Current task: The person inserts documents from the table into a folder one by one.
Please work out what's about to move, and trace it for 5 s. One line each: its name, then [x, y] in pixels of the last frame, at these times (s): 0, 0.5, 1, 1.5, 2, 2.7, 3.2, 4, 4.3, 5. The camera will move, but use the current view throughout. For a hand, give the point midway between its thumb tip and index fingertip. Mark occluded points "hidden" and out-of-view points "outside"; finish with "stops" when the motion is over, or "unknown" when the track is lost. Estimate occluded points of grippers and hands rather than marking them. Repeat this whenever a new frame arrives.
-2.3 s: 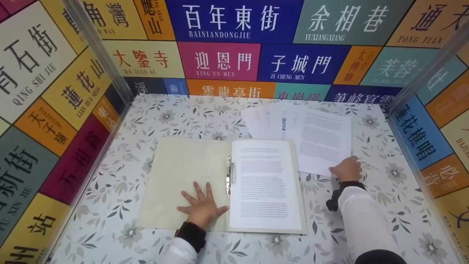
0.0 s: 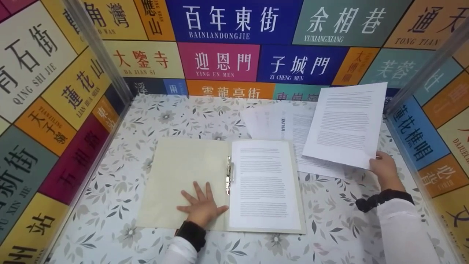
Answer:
printed white sheet: hidden hidden [324, 123] [294, 147] [275, 168] [266, 180] stops

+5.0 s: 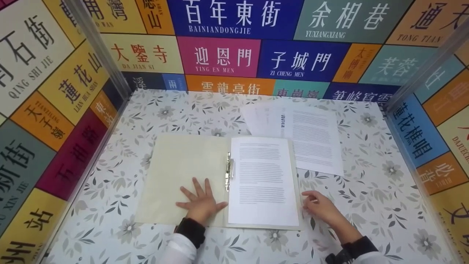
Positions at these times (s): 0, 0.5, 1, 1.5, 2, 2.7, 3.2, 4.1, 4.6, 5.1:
printed white sheet: [316, 140] [316, 140] [316, 140] [316, 140] [316, 140] [317, 140] [317, 139] [320, 139] [325, 138] [336, 132]
right hand: [309, 195] [321, 166] [329, 155] [339, 157] [335, 159] [335, 160] [336, 158] [351, 161] [361, 160] [371, 156]

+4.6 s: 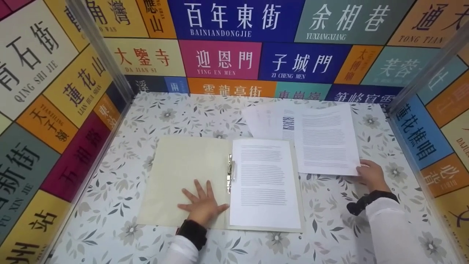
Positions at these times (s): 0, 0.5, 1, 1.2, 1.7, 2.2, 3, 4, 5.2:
printed white sheet: [326, 140] [338, 133] [335, 136] [325, 137] [282, 159] [270, 176] [263, 182] stops
right hand: [363, 162] [374, 158] [370, 163] [361, 167] [322, 185] [308, 199] [301, 207] [303, 205] [326, 154]

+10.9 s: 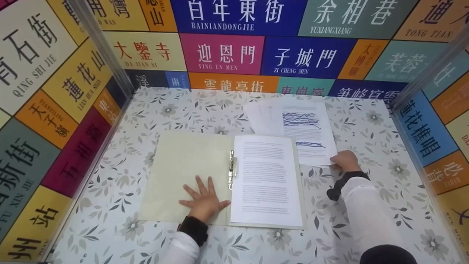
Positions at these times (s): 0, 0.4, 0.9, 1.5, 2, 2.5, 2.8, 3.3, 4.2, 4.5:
printed sheet with blue scribbles: hidden [311, 132] [316, 131] [332, 119] [326, 122] [299, 139] [290, 148] [272, 170] [265, 178] [265, 179]

